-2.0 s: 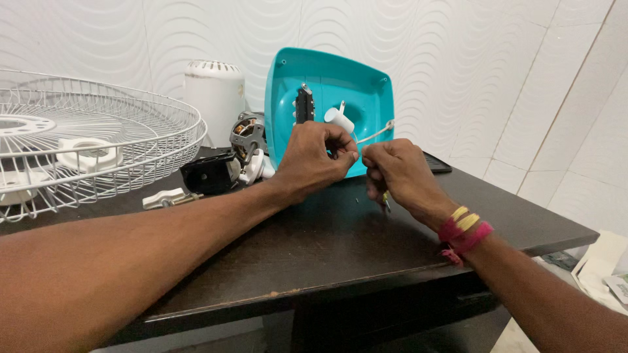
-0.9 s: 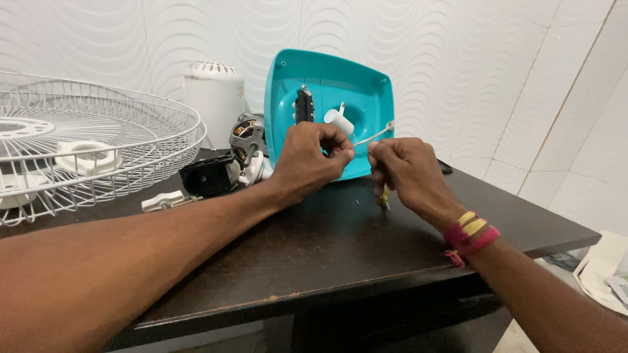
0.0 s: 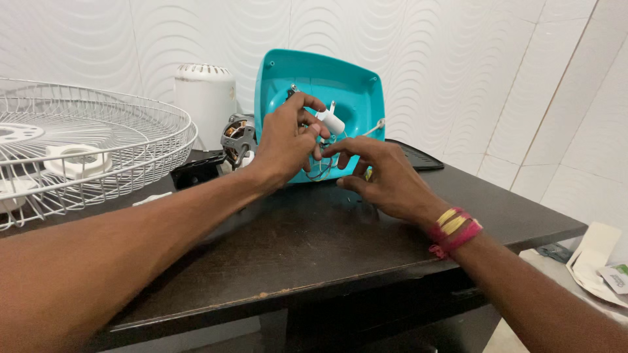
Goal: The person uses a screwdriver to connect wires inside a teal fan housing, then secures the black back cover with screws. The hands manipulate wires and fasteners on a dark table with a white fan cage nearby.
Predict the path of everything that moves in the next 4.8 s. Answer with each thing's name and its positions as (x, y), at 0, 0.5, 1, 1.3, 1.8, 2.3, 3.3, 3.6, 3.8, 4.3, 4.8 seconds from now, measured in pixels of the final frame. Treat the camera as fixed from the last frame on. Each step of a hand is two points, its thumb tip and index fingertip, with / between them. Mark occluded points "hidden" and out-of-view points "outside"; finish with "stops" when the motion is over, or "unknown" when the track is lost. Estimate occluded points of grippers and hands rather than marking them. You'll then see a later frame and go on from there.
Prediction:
bundle of thin wires: (325, 159) (331, 161) (339, 158) (337, 156) (330, 155) (326, 155) (323, 151) (327, 152) (325, 152) (325, 154) (328, 159)
left hand: (318, 126)/(322, 110) (332, 143)/(333, 120) (339, 154)/(335, 135) (328, 101)/(331, 113) (312, 107)/(325, 106) (315, 114)/(313, 99) (298, 106)/(294, 104) (285, 93)/(280, 84) (285, 104)/(279, 83) (265, 115)/(273, 76) (282, 125)/(274, 79)
right hand: (339, 186)/(324, 157) (344, 160)/(343, 151) (375, 129)/(371, 126) (382, 121)/(375, 128) (381, 125)/(374, 132) (341, 168)/(339, 160) (306, 122)/(307, 120) (332, 107)/(331, 105) (331, 106)/(331, 103) (324, 107)/(325, 101) (322, 133)/(319, 128)

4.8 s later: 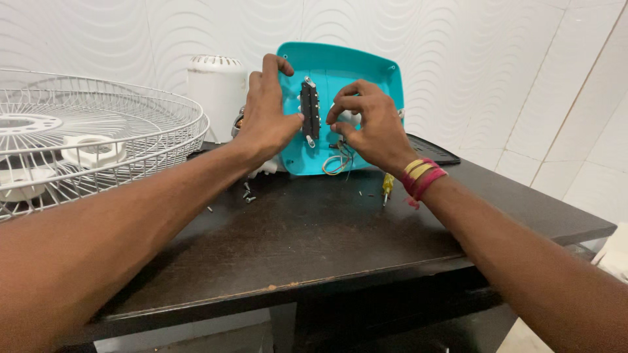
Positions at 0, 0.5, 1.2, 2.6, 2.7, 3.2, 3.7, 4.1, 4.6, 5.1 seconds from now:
left hand: (294, 120)/(286, 74) (294, 116)/(291, 94) (310, 127)/(286, 101) (309, 135)/(288, 102) (312, 137)/(288, 102) (312, 138)/(288, 102) (313, 139)/(288, 100) (316, 134)/(289, 102) (310, 134)/(288, 99) (313, 135)/(287, 97)
right hand: (334, 128)/(331, 123) (332, 130)/(330, 120) (326, 130)/(326, 123) (324, 131)/(335, 120) (323, 133)/(336, 122) (321, 129)/(345, 114) (322, 125)/(349, 115) (328, 124)/(348, 125) (331, 117)/(335, 124) (335, 133)/(322, 121)

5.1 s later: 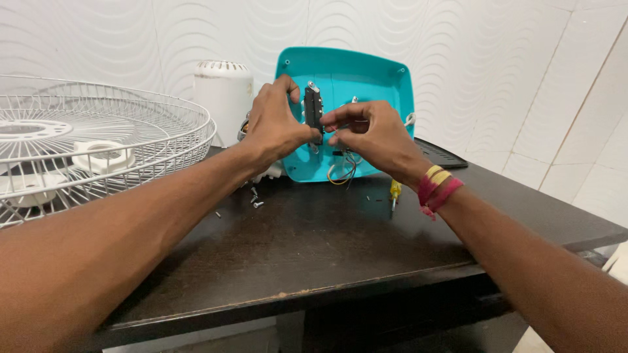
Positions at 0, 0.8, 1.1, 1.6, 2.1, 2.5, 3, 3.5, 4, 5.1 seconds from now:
left hand: (318, 139)/(292, 101) (313, 132)/(312, 122) (319, 132)/(320, 116) (315, 133)/(328, 116) (315, 136)/(331, 116) (318, 134)/(326, 113) (306, 124)/(293, 88) (306, 125)/(273, 78) (306, 131)/(287, 81) (335, 144)/(323, 161)
right hand: (340, 137)/(328, 125) (333, 121)/(336, 126) (334, 119)/(335, 119) (337, 117)/(335, 119) (333, 119)/(335, 120) (332, 122)/(334, 120) (326, 134)/(336, 134) stops

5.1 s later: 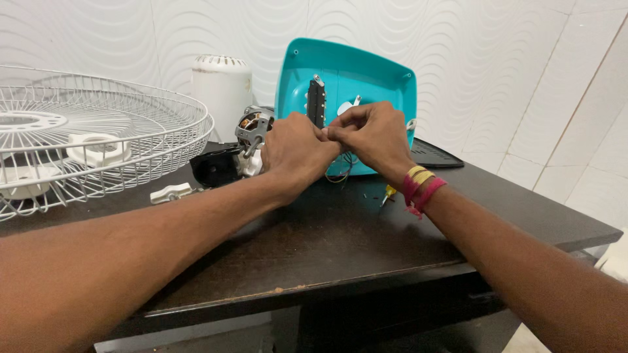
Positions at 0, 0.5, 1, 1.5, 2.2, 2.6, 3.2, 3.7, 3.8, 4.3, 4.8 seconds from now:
left hand: (336, 141)/(324, 157) (330, 142)/(331, 155) (331, 142)/(330, 153) (335, 142)/(332, 153) (338, 142)/(333, 145) (339, 141)/(338, 143) (340, 137)/(337, 144) (340, 141)/(343, 155) (339, 139)/(341, 156) (330, 135)/(331, 144) (328, 138)/(331, 148)
right hand: (327, 130)/(333, 130) (330, 118)/(330, 124) (335, 130)/(327, 120) (331, 127)/(327, 123) (335, 123)/(331, 127) (339, 120)/(333, 124) (337, 122)/(335, 117) (335, 126)/(330, 121) (333, 125)/(328, 121) (333, 125)/(326, 124) (334, 123)/(332, 127)

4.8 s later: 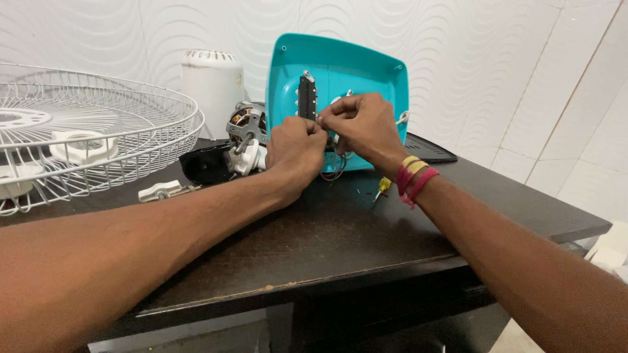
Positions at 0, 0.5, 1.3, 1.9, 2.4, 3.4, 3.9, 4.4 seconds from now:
left hand: (320, 133)/(324, 143) (323, 131)/(324, 146) (321, 131)/(324, 144) (322, 136)/(323, 145) (324, 134)/(324, 137) (327, 136)/(323, 131) (332, 140)/(329, 139) (333, 143)/(330, 143)

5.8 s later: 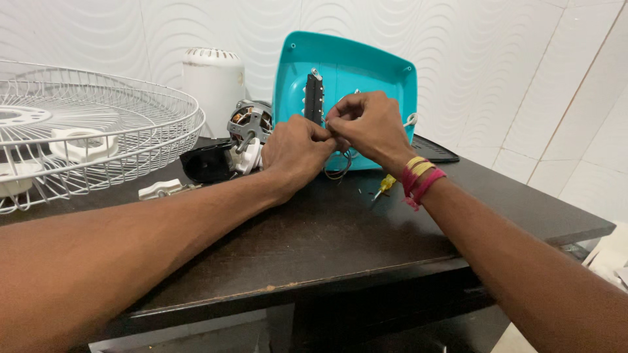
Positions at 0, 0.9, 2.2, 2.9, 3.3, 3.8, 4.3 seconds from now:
left hand: (341, 143)/(338, 145) (341, 145)/(335, 150) (338, 144)/(336, 143) (339, 142)/(334, 140) (326, 143)/(326, 143) (318, 129)/(323, 127) (334, 116)/(326, 108)
right hand: (333, 121)/(332, 121) (333, 121)/(330, 118) (326, 118)/(327, 130) (328, 116)/(325, 123) (359, 114)/(347, 108) (348, 163)/(345, 150) (344, 125)/(345, 128)

